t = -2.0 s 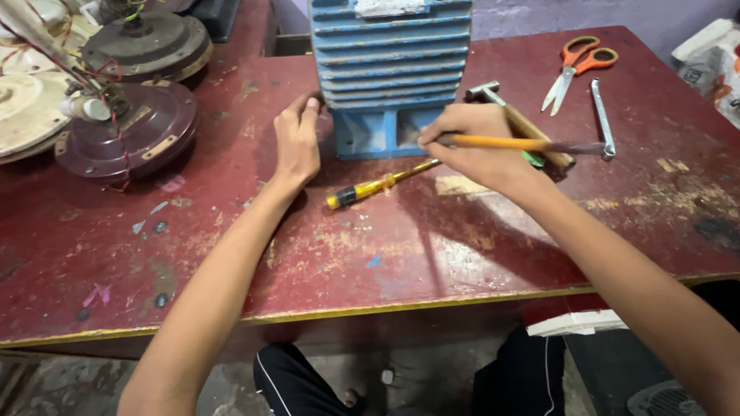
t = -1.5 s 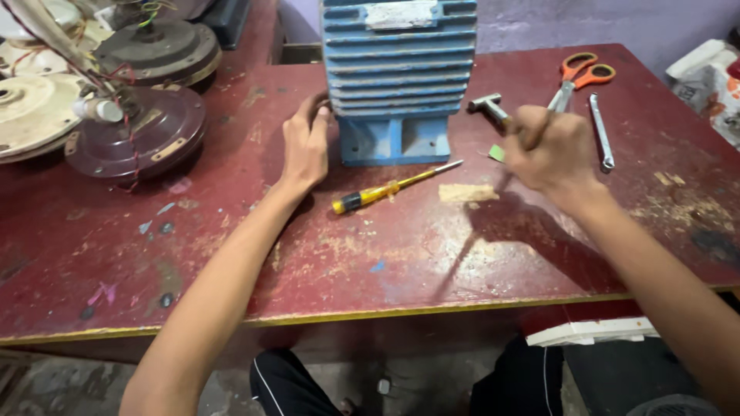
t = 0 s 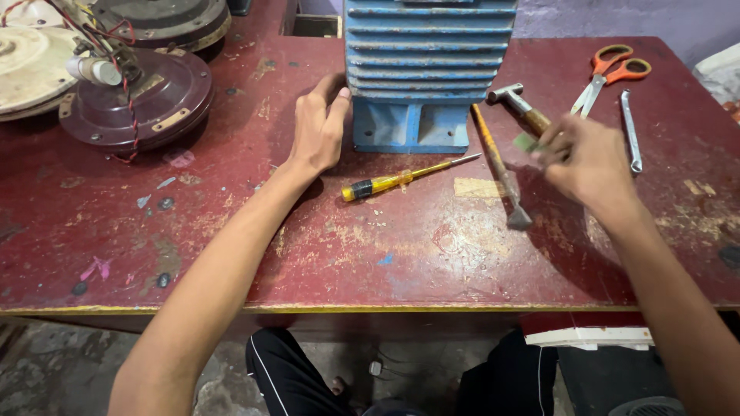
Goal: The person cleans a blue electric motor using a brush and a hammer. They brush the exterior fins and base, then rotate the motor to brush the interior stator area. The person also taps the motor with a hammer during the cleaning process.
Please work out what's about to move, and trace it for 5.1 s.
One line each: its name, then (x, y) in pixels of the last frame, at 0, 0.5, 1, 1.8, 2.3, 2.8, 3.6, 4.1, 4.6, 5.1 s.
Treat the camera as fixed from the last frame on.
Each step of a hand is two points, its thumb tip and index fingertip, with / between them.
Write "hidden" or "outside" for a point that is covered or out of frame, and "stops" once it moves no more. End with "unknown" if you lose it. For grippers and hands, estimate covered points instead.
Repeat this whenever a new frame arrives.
small green sandpaper strip: (530, 144) (463, 150) (426, 129) (452, 128) (439, 132) (427, 136) (428, 131) (429, 129) (449, 127) (448, 126)
right hand: (548, 160)/(546, 145) (472, 162)/(449, 132) (435, 149)/(426, 134) (467, 149)/(442, 129) (447, 148)/(429, 142) (447, 147)/(426, 139) (462, 146)/(438, 129) (461, 137)/(431, 130) (474, 142)/(458, 132) (476, 141)/(450, 129)

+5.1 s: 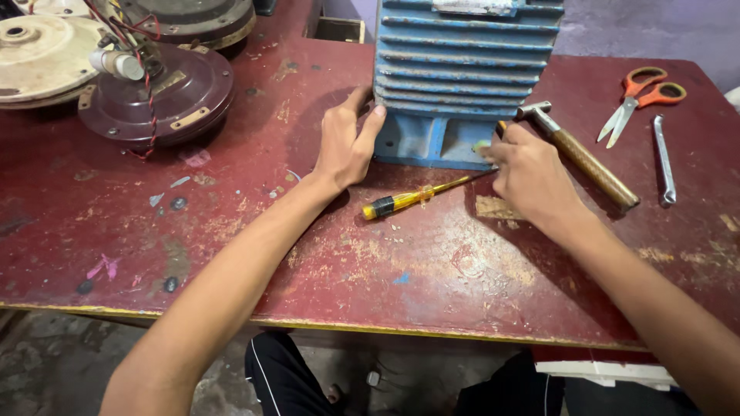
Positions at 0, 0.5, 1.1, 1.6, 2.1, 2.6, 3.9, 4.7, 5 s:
long orange-handled paintbrush: (516, 156) (516, 156) (516, 156) (516, 156) (516, 156) (549, 182) (662, 157) (635, 141) (625, 132)
small green sandpaper strip: (482, 148) (451, 151) hidden hidden hidden hidden hidden hidden hidden
right hand: (507, 163)/(480, 148) (477, 166)/(454, 151) (472, 165)/(451, 154) (467, 171)/(443, 153) (560, 150)/(561, 138) (515, 170)/(543, 168) (515, 138)/(516, 126) (515, 163)/(511, 153) (545, 153)/(539, 134)

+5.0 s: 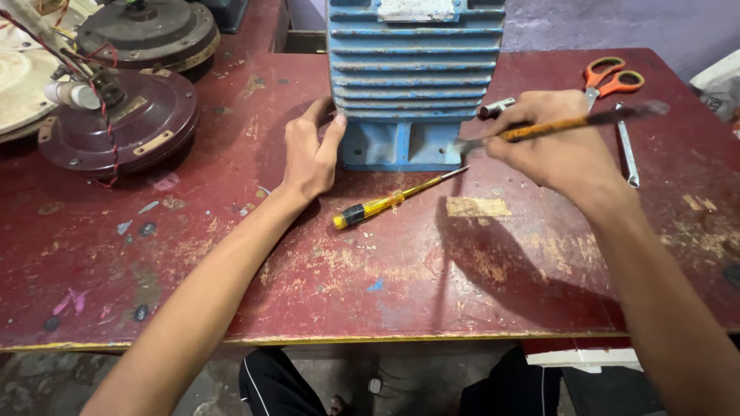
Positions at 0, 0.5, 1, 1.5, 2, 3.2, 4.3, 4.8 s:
long orange-handled paintbrush: (557, 126) (566, 135) (541, 147) (510, 195) stops
small green sandpaper strip: hidden hidden (518, 158) (518, 158) (511, 150) hidden (327, 106) (340, 110)
left hand: (342, 117)/(342, 101) (341, 117)/(341, 99) (342, 119)/(342, 100) (344, 118)/(343, 101) (342, 118)/(342, 97) (343, 119)/(342, 98) (331, 126)/(339, 108) (327, 129)/(341, 102)
right hand: (503, 149)/(496, 132) (474, 138)/(470, 125) (535, 130)/(548, 146) (517, 161)/(530, 153) (511, 166)/(517, 149) (453, 129)/(443, 113) (335, 140)/(328, 126) (358, 139)/(356, 134)

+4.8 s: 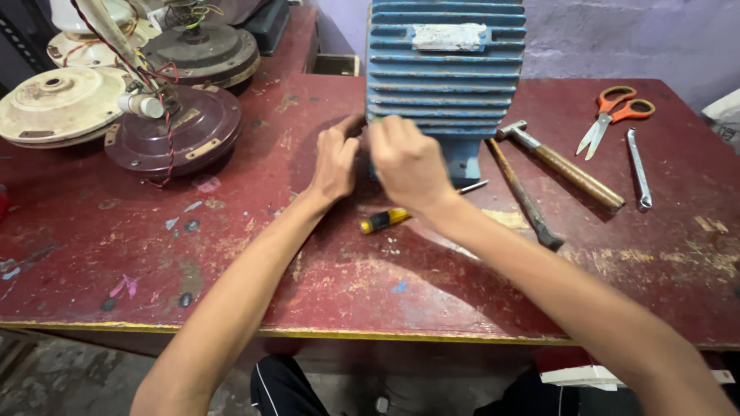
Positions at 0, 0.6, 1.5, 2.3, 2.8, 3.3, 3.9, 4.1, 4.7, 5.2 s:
small green sandpaper strip: (375, 120) (553, 127) (522, 116) (543, 116) (368, 106) (592, 113) (488, 113) (574, 118) (521, 101) (524, 95)
right hand: (382, 148)/(381, 143) (563, 133)/(555, 125) (530, 130)/(520, 123) (538, 126)/(539, 127) (370, 133)/(367, 124) (598, 115)/(595, 111) (512, 132)/(490, 117) (591, 119)/(581, 115) (537, 110)/(523, 108) (388, 115)/(380, 106)

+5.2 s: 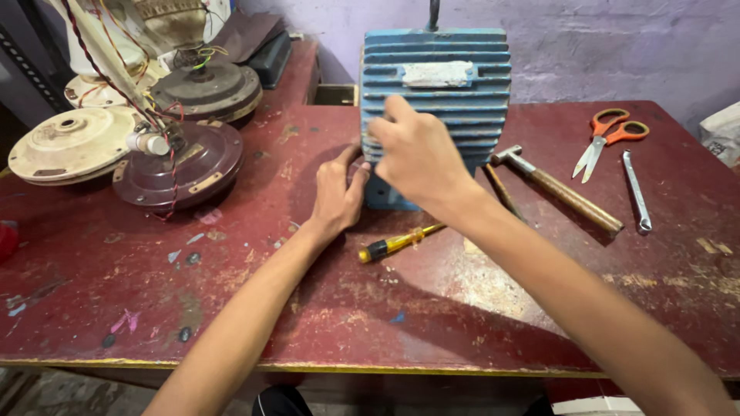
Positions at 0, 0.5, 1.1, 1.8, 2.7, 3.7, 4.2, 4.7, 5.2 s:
small green sandpaper strip: (516, 128) (518, 123) (530, 120) (494, 122) (556, 123) (383, 99) (557, 110) (450, 101) (449, 109)
right hand: (387, 146)/(379, 138) (538, 140)/(523, 122) (543, 121)/(533, 127) (518, 133)/(505, 124) (562, 125)/(564, 122) (399, 100)/(396, 100) (572, 106)/(565, 103) (465, 110)/(455, 110) (473, 118)/(467, 122)

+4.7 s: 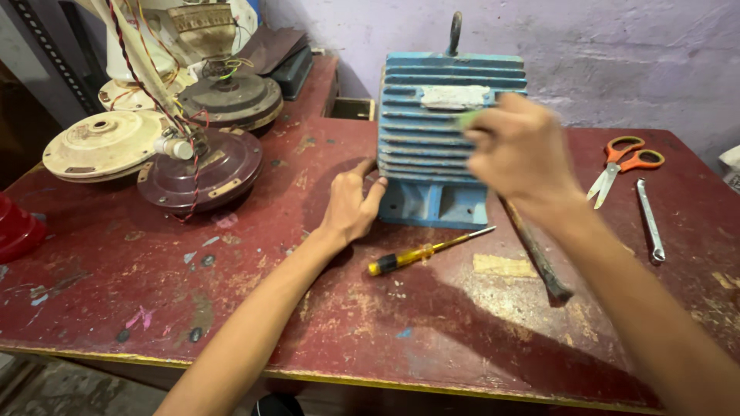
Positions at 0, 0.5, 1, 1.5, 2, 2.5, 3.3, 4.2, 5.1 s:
small green sandpaper strip: (467, 120) (466, 128) (554, 151) (481, 138) (564, 130) (559, 134) (514, 98) (442, 153) (543, 181)
right hand: (482, 129)/(471, 128) (489, 137)/(483, 141) (583, 165)/(574, 160) (492, 149)/(489, 140) (571, 133)/(568, 129) (555, 130)/(551, 131) (534, 96)/(524, 94) (474, 166)/(443, 157) (485, 236)/(486, 216)

